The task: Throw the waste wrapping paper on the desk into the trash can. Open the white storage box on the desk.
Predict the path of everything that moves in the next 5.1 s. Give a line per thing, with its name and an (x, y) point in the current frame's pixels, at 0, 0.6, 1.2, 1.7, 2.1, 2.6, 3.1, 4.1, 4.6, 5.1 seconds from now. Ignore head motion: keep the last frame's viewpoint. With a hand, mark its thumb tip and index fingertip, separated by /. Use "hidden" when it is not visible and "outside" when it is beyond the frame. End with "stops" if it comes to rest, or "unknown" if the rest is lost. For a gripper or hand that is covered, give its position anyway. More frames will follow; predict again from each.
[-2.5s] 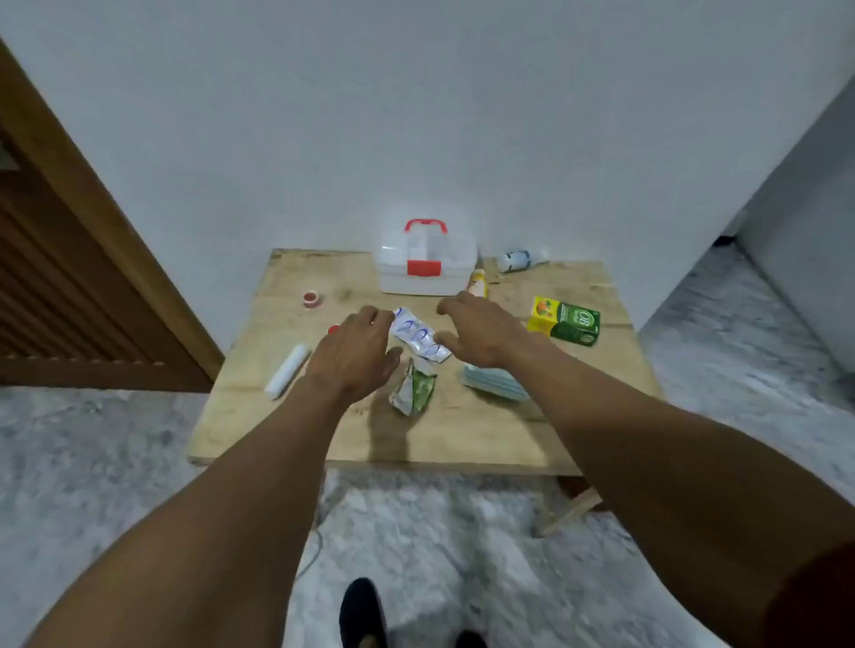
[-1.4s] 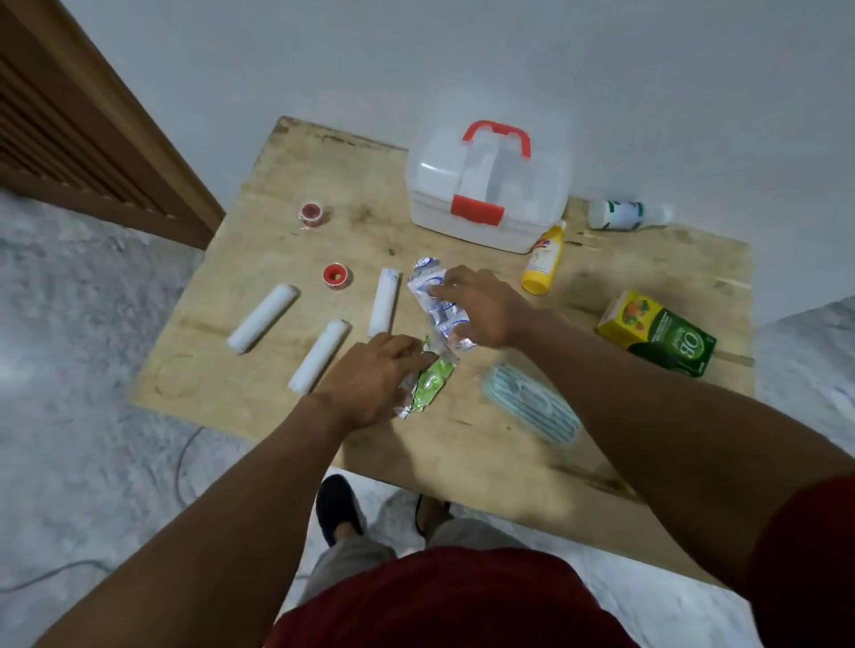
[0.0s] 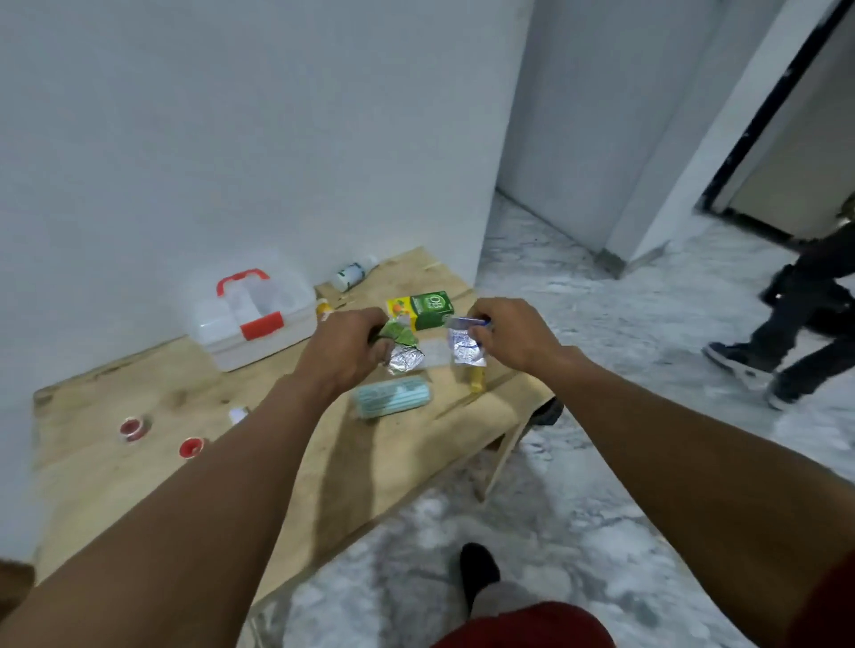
green foil wrapper: (401, 345) (614, 314) (594, 330) (542, 346) (509, 386) hidden hidden hidden hidden hidden
silver and purple foil wrapper: (466, 342) (654, 338) (617, 339) (554, 361) (522, 403) (512, 417) (512, 417) hidden hidden hidden
left hand: (385, 344)/(381, 340) (613, 305)/(611, 301) (588, 323)/(588, 319) (531, 340)/(535, 337) (501, 385)/(503, 381) (521, 373)/(516, 366) (559, 226)/(545, 213) (403, 428)/(367, 411) (284, 409)/(258, 392) (220, 305)/(198, 296)
right hand: (477, 330)/(477, 328) (681, 326)/(676, 327) (641, 314)/(632, 314) (571, 330)/(566, 332) (531, 373)/(525, 374) (538, 361)/(529, 357) (576, 232)/(569, 224) (432, 368)/(422, 339) (315, 367)/(323, 348) (263, 328)/(269, 345)

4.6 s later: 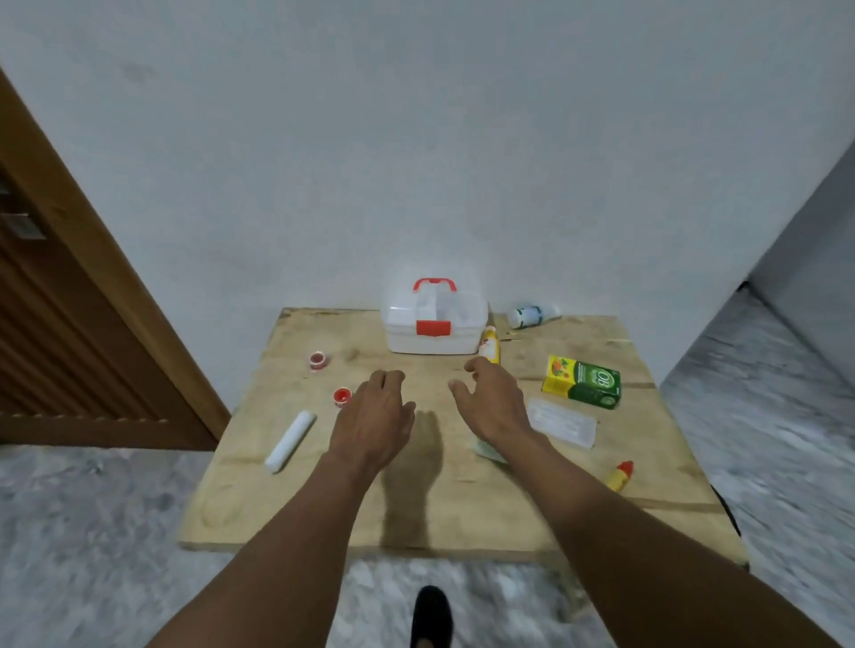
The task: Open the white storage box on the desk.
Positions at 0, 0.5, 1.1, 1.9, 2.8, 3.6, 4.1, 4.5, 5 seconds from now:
white storage box with red latch: (434, 319) (434, 319) (442, 333) (439, 331) (434, 331) (436, 332) (433, 333) (432, 340) (432, 343)
left hand: (410, 401)/(400, 376) (407, 297)/(397, 284) (410, 295)/(391, 277) (411, 294)/(393, 276) (416, 324)/(395, 295) (417, 322)/(380, 292) (413, 333)/(385, 297) (411, 340)/(383, 302) (413, 338)/(381, 305)
right hand: (451, 379)/(465, 366) (429, 328)/(428, 344) (431, 318)/(432, 330) (448, 323)/(453, 316) (447, 277)/(453, 275) (447, 257)/(453, 257) (450, 227)/(452, 224) (459, 239)/(456, 228) (456, 249)/(456, 224)

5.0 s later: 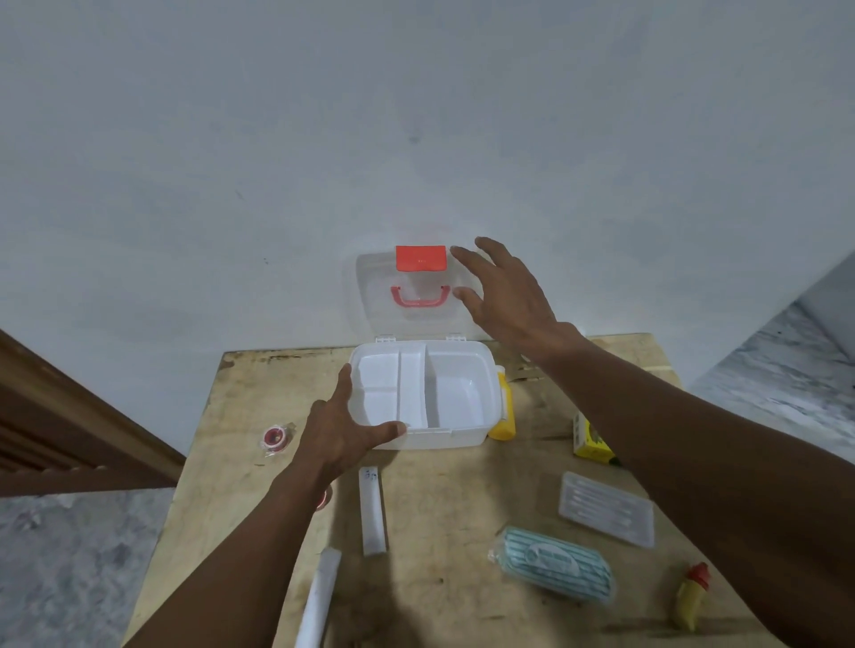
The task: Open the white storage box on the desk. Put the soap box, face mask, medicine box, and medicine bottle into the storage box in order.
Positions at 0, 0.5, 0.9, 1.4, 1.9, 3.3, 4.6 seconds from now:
green and yellow carton: (592, 440) (592, 440) (592, 440) (628, 447) (613, 435) (474, 383) (464, 381)
left hand: (407, 423)/(356, 362) (409, 435)/(347, 363) (410, 431)/(347, 367) (414, 430)/(364, 368) (421, 432)/(376, 371) (413, 439)/(367, 372) (415, 432)/(369, 369)
right hand: (460, 286)/(457, 246) (506, 422)/(525, 384) (575, 489)/(605, 451) (598, 458)/(599, 413) (598, 453)/(601, 412) (477, 350)/(507, 352) (476, 392)/(489, 350)

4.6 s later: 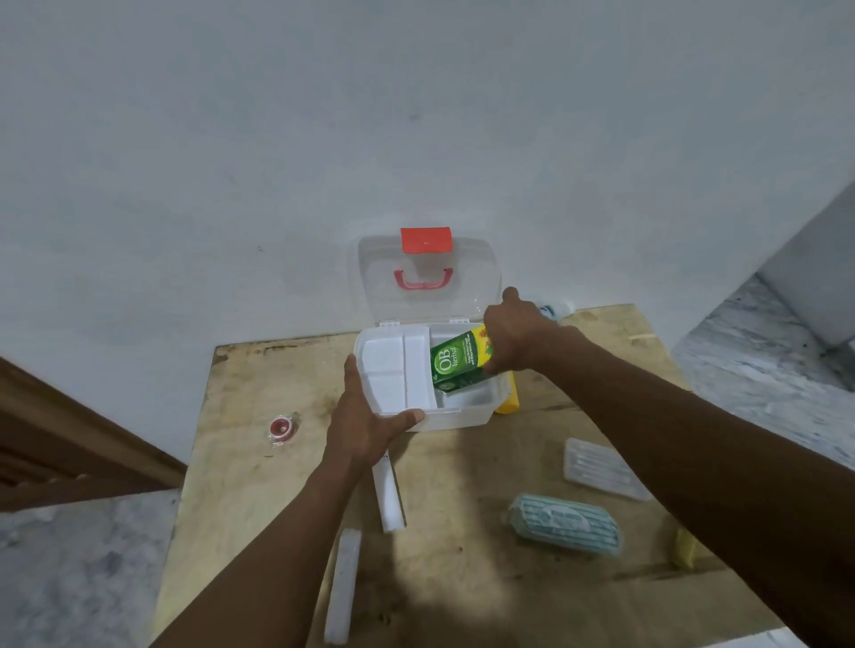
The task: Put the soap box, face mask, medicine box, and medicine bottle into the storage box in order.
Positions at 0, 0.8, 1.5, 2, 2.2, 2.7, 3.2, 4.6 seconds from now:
green and yellow carton: (466, 358) (438, 364) (441, 372) stops
pack of teal face masks: (565, 524) (565, 524) (565, 524) (556, 522) (548, 499) (491, 369) (453, 387) (443, 398)
flat clear plastic case: (605, 469) (605, 469) (605, 469) (605, 469) (605, 469) (605, 469) (605, 469) (586, 465)
right hand: (481, 368)/(490, 326) (441, 388)/(452, 371) (531, 464)/(537, 436) (568, 540)/(569, 507) (559, 520)/(559, 484) (513, 382)/(516, 350) (455, 396)/(451, 366) (580, 459)/(581, 428)

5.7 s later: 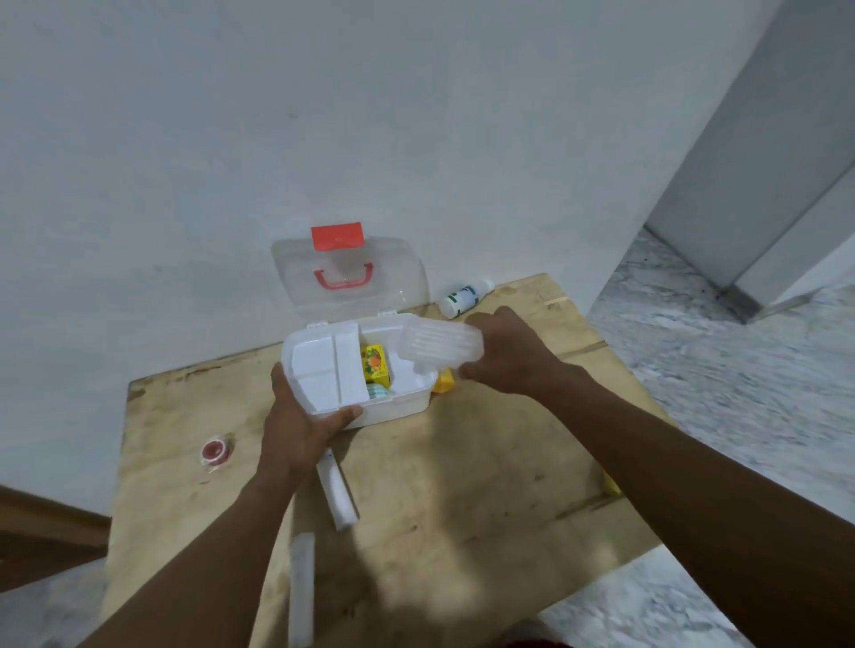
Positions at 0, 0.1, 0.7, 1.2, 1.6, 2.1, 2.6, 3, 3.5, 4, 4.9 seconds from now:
flat clear plastic case: (442, 342) (426, 347) (380, 346) (370, 351) (365, 354) stops
yellow bottle with white cap: (444, 381) (444, 381) (444, 381) (444, 381) (444, 381) (444, 381) (444, 381) (438, 355) (445, 356) (426, 314) (398, 334)
left hand: (364, 410)/(300, 360) (362, 409)/(300, 362) (365, 396)/(302, 356) (364, 392)/(301, 356) (363, 399)/(301, 359) (360, 407)/(298, 362) (359, 405)/(303, 361) (364, 396)/(305, 347) (366, 401)/(311, 352) (360, 405)/(303, 361) (362, 392)/(307, 348)
right hand: (463, 372)/(470, 337) (451, 370)/(458, 341) (392, 363)/(394, 333) (362, 367)/(370, 333) (366, 368)/(372, 335) (442, 340)/(449, 328) (439, 336)/(444, 325) (416, 342)/(424, 322) (437, 352)/(439, 328) (429, 315)/(442, 282) (395, 340)/(398, 315)

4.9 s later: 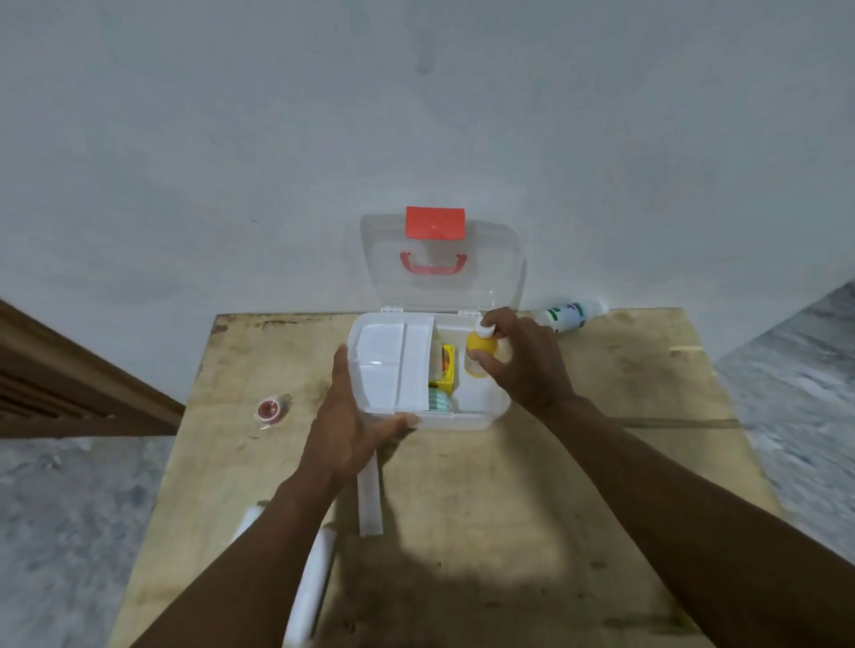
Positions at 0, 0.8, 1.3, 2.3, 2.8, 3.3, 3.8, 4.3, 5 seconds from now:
white bottle with green and blue label: (566, 315) (566, 315) (566, 315) (555, 331) (572, 354) (481, 363) (480, 367) (477, 368) (480, 377)
right hand: (474, 354)/(486, 327) (486, 345)/(489, 323) (547, 337)/(562, 337) (560, 308)/(603, 310) (562, 345)/(607, 319) (462, 375)/(503, 326) (480, 382)/(487, 342) (474, 369)/(488, 338) (479, 387)/(499, 348)

